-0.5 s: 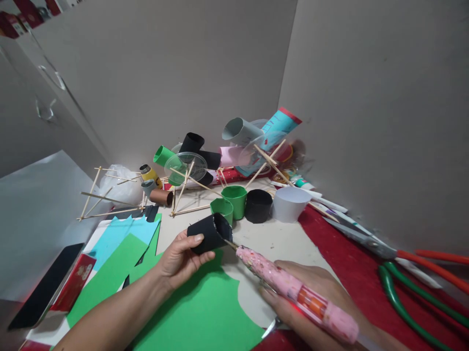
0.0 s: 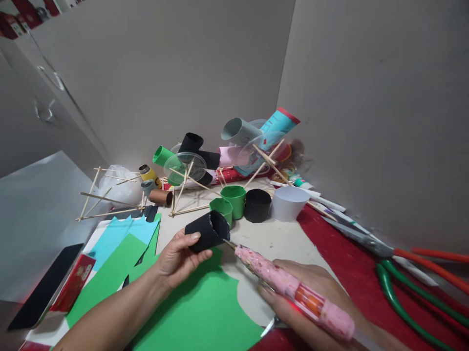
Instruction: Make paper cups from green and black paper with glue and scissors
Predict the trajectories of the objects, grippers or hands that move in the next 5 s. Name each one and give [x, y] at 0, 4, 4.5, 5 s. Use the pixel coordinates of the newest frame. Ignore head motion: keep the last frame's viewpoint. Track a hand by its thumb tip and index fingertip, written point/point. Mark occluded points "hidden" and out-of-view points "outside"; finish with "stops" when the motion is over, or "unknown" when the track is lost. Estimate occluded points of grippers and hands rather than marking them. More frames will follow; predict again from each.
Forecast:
black paper tube: [207, 231] [203, 279] [203, 279] [185, 251]
pink hot glue gun: [292, 291] hidden [330, 306] [323, 298]
left hand: [202, 237]/[200, 228] outside outside [179, 275]/[175, 283]

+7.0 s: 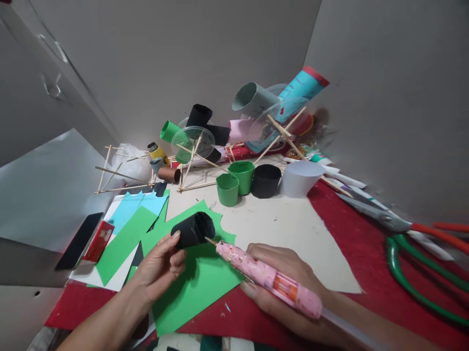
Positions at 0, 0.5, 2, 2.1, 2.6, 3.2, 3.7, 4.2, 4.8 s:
black paper tube: [193, 230] [197, 232] [195, 229] [194, 229] [184, 225] [138, 222] [160, 207] [177, 201] [190, 202]
pink hot glue gun: [267, 278] [262, 279] [261, 282] [262, 282] [263, 272] [305, 248] [302, 222] stops
large green paper sheet: [192, 278] [192, 278] [192, 278] [192, 278] [192, 278] [192, 278] [182, 267] [191, 263] [191, 263]
left hand: [180, 235]/[172, 244] [184, 236]/[176, 244] [182, 235]/[173, 246] [181, 234]/[172, 246] [171, 230]/[159, 244] [130, 232]/[129, 235] [160, 220]/[161, 221] [178, 216]/[169, 218] [187, 211]/[179, 218]
right hand: [242, 281]/[263, 290] [237, 281]/[262, 288] [237, 280]/[256, 289] [237, 279]/[257, 289] [240, 270]/[261, 281] [308, 262]/[313, 252] [218, 241]/[211, 234] [214, 237]/[211, 230] [219, 232]/[217, 229]

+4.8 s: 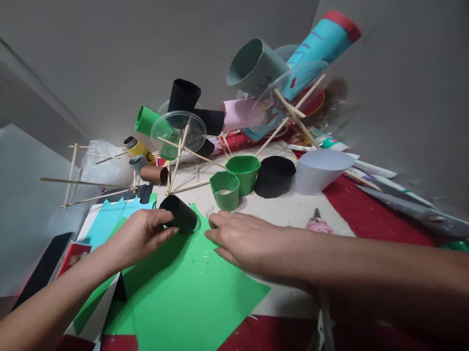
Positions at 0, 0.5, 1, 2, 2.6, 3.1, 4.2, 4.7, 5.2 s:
black paper tube: [179, 214] [183, 213] [186, 213] [169, 229] [191, 225] [191, 225] [198, 263] [194, 221] [194, 218]
large green paper sheet: [187, 288] [187, 288] [187, 288] [187, 288] [187, 288] [187, 288] [168, 297] [185, 286] [183, 311]
left hand: [175, 229]/[165, 239] [177, 227]/[170, 234] [180, 227]/[173, 234] [167, 236]/[169, 232] [167, 236]/[173, 236] [168, 237]/[175, 235] [159, 240]/[160, 249] [154, 224]/[159, 199] [200, 218]/[203, 187]
right hand: [218, 251]/[215, 245] [222, 247]/[216, 245] [222, 250]/[215, 246] [171, 217]/[169, 209] [191, 215]/[188, 221] [192, 215]/[187, 220] [186, 223]/[212, 236] [207, 205]/[218, 223] [234, 291]/[226, 268]

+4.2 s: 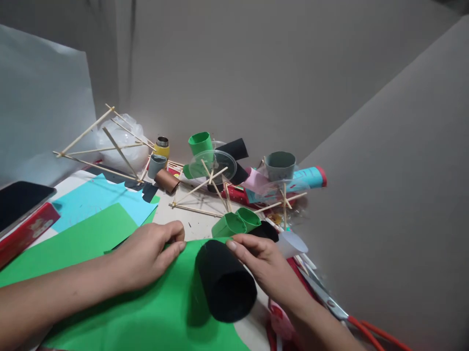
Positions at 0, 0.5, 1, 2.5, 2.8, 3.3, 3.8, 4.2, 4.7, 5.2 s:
black paper tube: [226, 280] [204, 239] [206, 237] [200, 233] [202, 232] [195, 231] [202, 241] [202, 248] [208, 243] [249, 286]
large green paper sheet: [165, 307] [166, 302] [173, 328] [173, 328] [173, 328] [173, 328] [173, 328] [173, 328] [172, 338] hidden
left hand: [183, 243]/[176, 252] [195, 227]/[194, 205] [231, 240]/[228, 215] [220, 249]/[216, 226] [220, 255]/[221, 219] [202, 252]/[203, 214] [175, 250]/[176, 239] [179, 248]/[175, 240] [183, 243]/[179, 248] [203, 265]/[202, 275]
right hand: [225, 240]/[236, 261] [223, 231]/[225, 250] [265, 313]/[247, 292] outside/[192, 323] outside/[196, 327] [303, 343]/[270, 292] [216, 240]/[201, 221] [207, 235]/[200, 240] [210, 236]/[193, 230] [280, 250]/[252, 238]

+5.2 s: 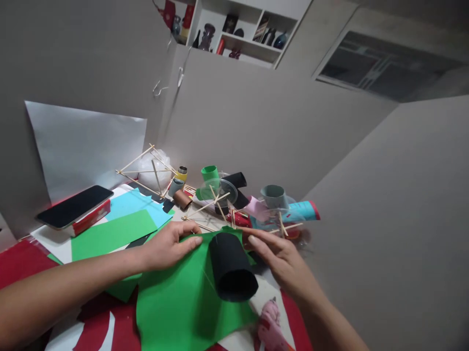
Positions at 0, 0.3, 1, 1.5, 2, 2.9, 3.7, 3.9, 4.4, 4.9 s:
black paper tube: [232, 266] [239, 282] [223, 261] [225, 263] [227, 262] [239, 235] [267, 228] [242, 243] [220, 268] [225, 267]
large green paper sheet: [187, 297] [189, 310] [204, 298] [206, 304] [206, 301] [210, 276] [209, 267] [190, 259] [167, 260] [181, 259]
left hand: [202, 239]/[201, 247] [211, 251]/[214, 254] [232, 282]/[238, 221] [233, 281]/[241, 223] [230, 285]/[240, 221] [249, 227]/[251, 210] [163, 227]/[162, 203] [171, 224]/[173, 203] [190, 214]/[197, 203] [213, 267]/[229, 257]
right hand: [248, 236]/[238, 234] [246, 245]/[249, 266] [237, 234]/[228, 244] [230, 276]/[239, 221] [231, 275]/[241, 221] [249, 237]/[246, 213] [287, 232]/[281, 211] [254, 247]/[254, 234] [247, 286]/[245, 267] [255, 284]/[249, 263]

